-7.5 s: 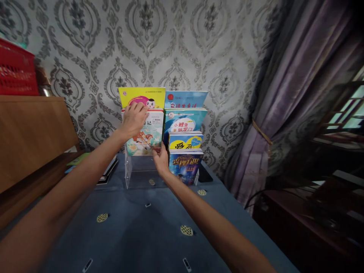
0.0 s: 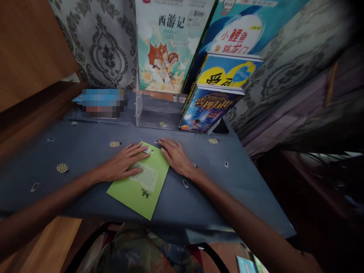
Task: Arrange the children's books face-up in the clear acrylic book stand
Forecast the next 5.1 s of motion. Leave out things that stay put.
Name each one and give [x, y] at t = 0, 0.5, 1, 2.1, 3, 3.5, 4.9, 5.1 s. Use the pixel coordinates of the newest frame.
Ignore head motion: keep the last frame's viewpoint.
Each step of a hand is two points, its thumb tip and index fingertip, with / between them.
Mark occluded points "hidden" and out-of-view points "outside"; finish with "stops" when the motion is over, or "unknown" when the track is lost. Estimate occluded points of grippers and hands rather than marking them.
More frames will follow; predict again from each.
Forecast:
green book with boy playing guitar on cover: [141, 177] [141, 177] [141, 177] [141, 182] [138, 190] [134, 197] [158, 149] [159, 160]
left hand: [142, 171]/[151, 157] [141, 161]/[147, 148] [145, 151]/[149, 141] [143, 141]/[146, 143] [140, 140]/[146, 141] [144, 150]/[150, 148] [144, 145]/[152, 142] [139, 132]/[144, 132]
right hand: [162, 150]/[157, 144] [223, 150]/[226, 144] [161, 157]/[158, 148] [156, 161]/[163, 155] [156, 168]/[161, 162] [155, 180]/[162, 171] [190, 123]/[178, 124] [169, 131]/[170, 132]

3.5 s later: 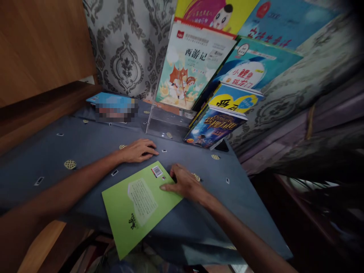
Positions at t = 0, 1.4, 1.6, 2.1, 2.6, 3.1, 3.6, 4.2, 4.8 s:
green book with boy playing guitar on cover: [142, 202] [185, 156] [169, 168] [167, 170] [153, 164] [152, 164] [154, 164] [157, 162] [158, 163]
left hand: [152, 156]/[158, 155] [155, 151]/[161, 150] [151, 138]/[155, 139] [150, 148]/[153, 148] [148, 144]/[152, 142] [148, 144]/[152, 141] [152, 147]/[151, 145] [172, 204]/[180, 187] [175, 186]/[167, 184]
right hand: [162, 187]/[170, 179] [216, 137]/[200, 136] [182, 141]/[181, 142] [183, 156]/[180, 149] [162, 158]/[155, 149] [175, 153]/[170, 147] [176, 154]/[172, 146] stops

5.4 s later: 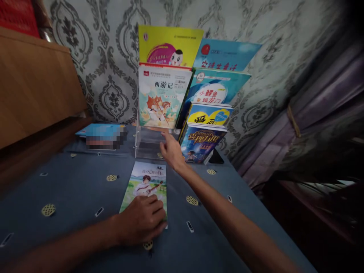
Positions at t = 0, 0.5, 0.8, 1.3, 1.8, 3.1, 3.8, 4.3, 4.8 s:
green book with boy playing guitar on cover: [146, 190] [146, 190] [144, 191] [130, 187] [131, 186] [131, 177] [132, 176] stops
left hand: [164, 220]/[159, 219] [152, 188]/[154, 188] [146, 179]/[148, 172] [150, 185]/[150, 171] [152, 196]/[156, 180] [151, 193]/[151, 186] [148, 147]/[150, 132] [149, 117]/[155, 106] [126, 163]/[125, 159]
right hand: [161, 142]/[158, 132] [155, 177]/[147, 172] [163, 172]/[158, 166] [160, 173]/[154, 174] [161, 172]/[157, 180] [158, 189]/[151, 184] [158, 190]/[151, 188] [158, 189]/[152, 189] [159, 188]/[153, 184]

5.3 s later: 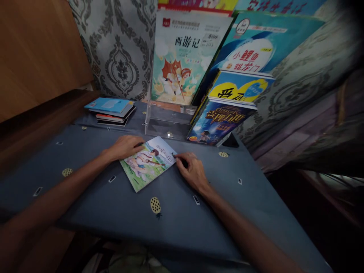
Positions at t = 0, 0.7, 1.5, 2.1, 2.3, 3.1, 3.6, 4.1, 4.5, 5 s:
green book with boy playing guitar on cover: [148, 162] [148, 164] [150, 164] [152, 165] [155, 160] stops
left hand: [143, 146]/[145, 144] [162, 153]/[173, 154] [165, 157]/[174, 155] [149, 145]/[145, 145] [146, 142]/[142, 143] [143, 140]/[146, 141] [141, 141]/[146, 141] [143, 140]/[145, 141] [143, 139]/[144, 141] [146, 140]/[149, 142]
right hand: [177, 159]/[173, 158] [175, 160]/[174, 166] [177, 175]/[174, 171] [173, 155]/[171, 151] [169, 152]/[168, 146] [180, 76]/[180, 51] outside [164, 147]/[155, 140] [160, 148]/[159, 140] [173, 157]/[168, 148]

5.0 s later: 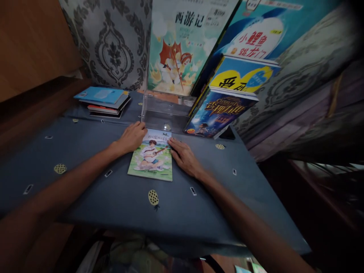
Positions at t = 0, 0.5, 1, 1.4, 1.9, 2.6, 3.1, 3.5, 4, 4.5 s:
green book with boy playing guitar on cover: [152, 153] [152, 153] [152, 153] [152, 153] [152, 153] [153, 153] [153, 153] [171, 115] [157, 156] [156, 156]
left hand: [142, 134]/[146, 136] [160, 164]/[170, 170] [152, 160]/[161, 166] [129, 148]/[140, 152] [124, 170]/[136, 173] [133, 154]/[139, 151] [141, 142]/[143, 136] [145, 123]/[151, 115] [142, 147]/[149, 146] [145, 139]/[150, 134]
right hand: [170, 150]/[165, 141] [171, 152]/[166, 143] [166, 156]/[165, 142] [166, 156]/[166, 142] [144, 183]/[139, 167] [167, 183]/[160, 172] [163, 164]/[162, 150] [185, 131]/[178, 123] [172, 154]/[162, 151] [167, 145]/[164, 137]

